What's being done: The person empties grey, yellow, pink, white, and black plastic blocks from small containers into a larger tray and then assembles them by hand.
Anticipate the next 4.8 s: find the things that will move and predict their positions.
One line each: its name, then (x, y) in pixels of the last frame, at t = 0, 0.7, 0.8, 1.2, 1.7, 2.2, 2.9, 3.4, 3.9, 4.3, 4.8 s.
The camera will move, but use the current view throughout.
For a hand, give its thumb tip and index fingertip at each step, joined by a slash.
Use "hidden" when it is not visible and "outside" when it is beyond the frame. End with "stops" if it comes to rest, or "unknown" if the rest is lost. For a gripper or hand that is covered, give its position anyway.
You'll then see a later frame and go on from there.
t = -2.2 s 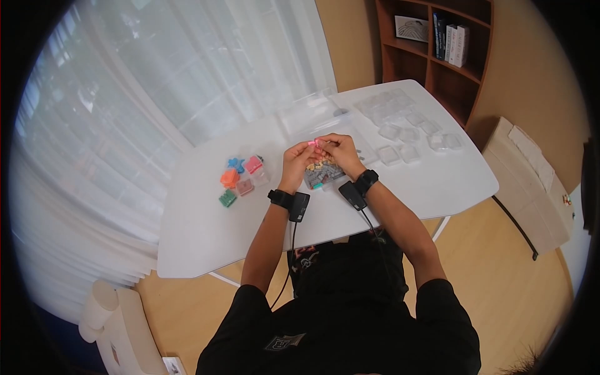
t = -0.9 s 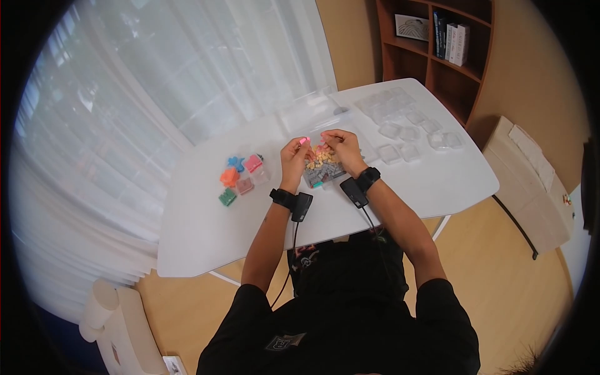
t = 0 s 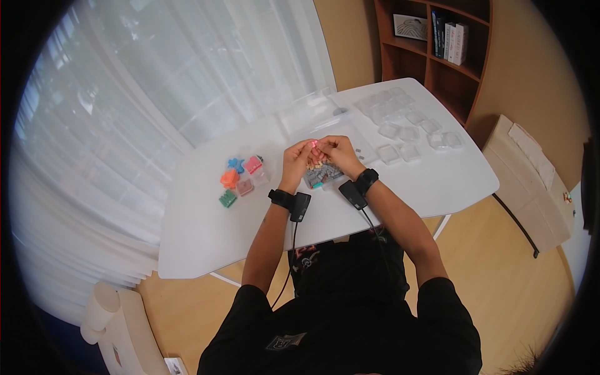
small clear plastic container: (253, 165) (253, 165) (253, 165) (253, 165) (253, 165) (253, 165) (253, 165) (254, 159) (306, 149) (309, 146) (315, 149)
bunch of neon red-pink blocks: (253, 165) (253, 165) (253, 165) (253, 165) (253, 165) (253, 165) (253, 165) (255, 158) (306, 149) (309, 146) (315, 149)
left hand: (312, 144)/(318, 143) (312, 146)/(314, 145) (313, 146)/(316, 145) (309, 142)/(314, 144) (312, 145)/(313, 145) (312, 144)/(315, 143) (287, 142)/(289, 137) (268, 158)/(256, 147) (314, 158)/(302, 129) (310, 157)/(306, 139) (315, 158)/(314, 142)
right hand: (317, 144)/(315, 147) (315, 144)/(314, 145) (316, 144)/(315, 145) (315, 144)/(315, 142) (314, 145)/(314, 145) (316, 140)/(316, 148) (331, 141)/(323, 133) (337, 130)/(329, 129) (312, 147)/(308, 145) (310, 151)/(308, 136) (323, 131)/(325, 138)

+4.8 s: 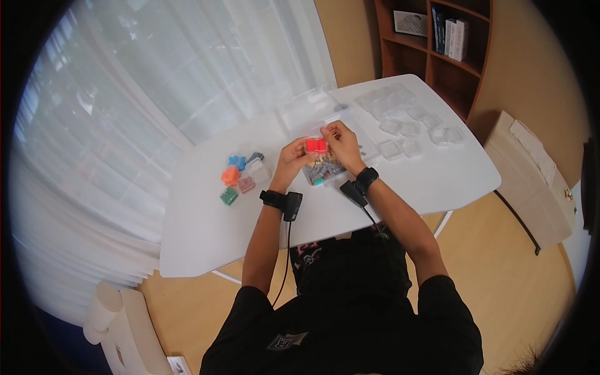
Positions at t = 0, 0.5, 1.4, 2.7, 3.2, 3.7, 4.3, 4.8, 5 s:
small clear plastic container: (316, 145) (316, 146) (357, 124) (390, 116) hidden hidden hidden hidden hidden
bunch of neon red-pink blocks: (316, 145) (318, 146) (361, 121) (393, 115) (380, 99) (321, 141) (309, 146) stops
left hand: (317, 154)/(315, 139) (319, 159)/(316, 133) (315, 153)/(306, 131) (311, 151)/(312, 149) (312, 148)/(314, 149) (315, 147)/(309, 141) (315, 151)/(309, 143) (301, 146)/(306, 141) (303, 143)/(309, 144)
right hand: (325, 127)/(326, 135) (321, 132)/(311, 144) (353, 124)/(355, 126) (387, 124)/(393, 119) (368, 98)/(366, 103) (326, 125)/(314, 128) (317, 129)/(302, 134) (312, 141)/(305, 134) (309, 146)/(306, 138)

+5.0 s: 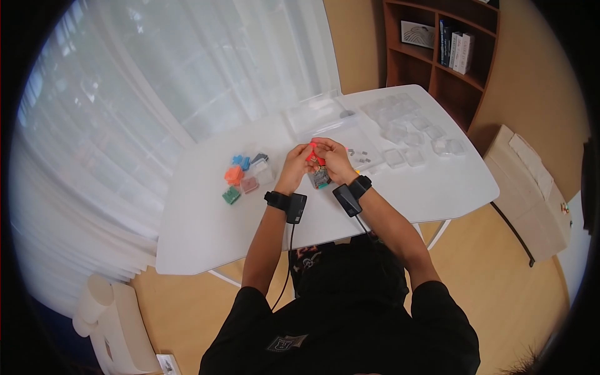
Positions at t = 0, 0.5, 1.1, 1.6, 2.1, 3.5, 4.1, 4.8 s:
bunch of neon red-pink blocks: (314, 151) (311, 149) (306, 145) (295, 148) (302, 150) stops
left hand: (310, 146)/(316, 148) (320, 155)/(320, 147) (305, 147)/(309, 143) (305, 144)/(302, 148) (313, 146)/(314, 149) (311, 144)/(315, 148) (309, 143)/(311, 157) (312, 145)/(313, 156)
right hand: (315, 150)/(312, 141) (318, 145)/(316, 140) (320, 144)/(315, 145) (325, 137)/(319, 142) (316, 141)/(314, 146) (322, 139)/(319, 133) (315, 144)/(310, 147) (315, 145)/(311, 148)

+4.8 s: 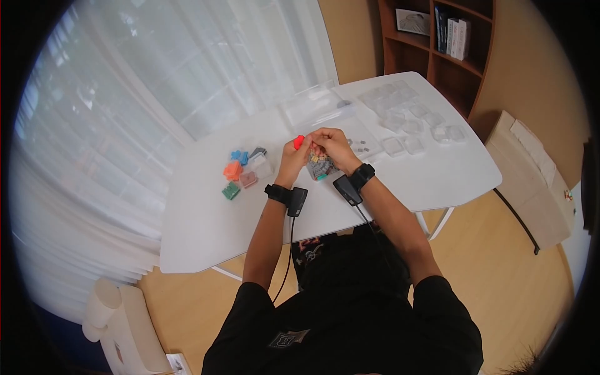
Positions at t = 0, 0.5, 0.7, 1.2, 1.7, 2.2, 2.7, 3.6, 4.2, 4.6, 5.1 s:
right hand: (312, 136)/(308, 139) (313, 136)/(308, 140) (313, 135)/(309, 139) (312, 134)/(308, 139) (312, 134)/(309, 139) (312, 133)/(307, 137) (312, 137)/(308, 134) (308, 140)/(309, 136) (321, 132)/(317, 124) (310, 137)/(311, 138) (316, 135)/(314, 138)

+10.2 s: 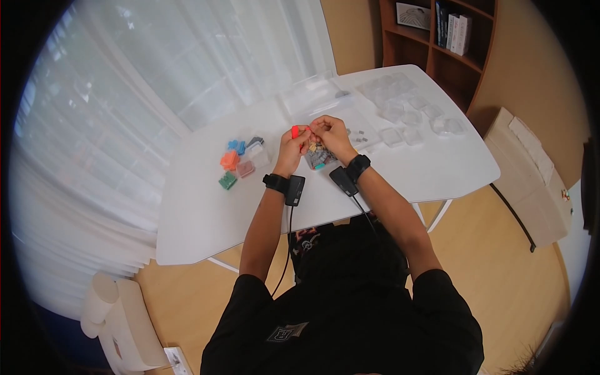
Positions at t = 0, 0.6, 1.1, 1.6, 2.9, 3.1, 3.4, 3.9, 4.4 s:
bunch of neon red-pink blocks: (296, 131) (294, 131) (294, 132) (295, 131) (302, 130) (303, 131) (309, 131) (314, 132) (304, 136)

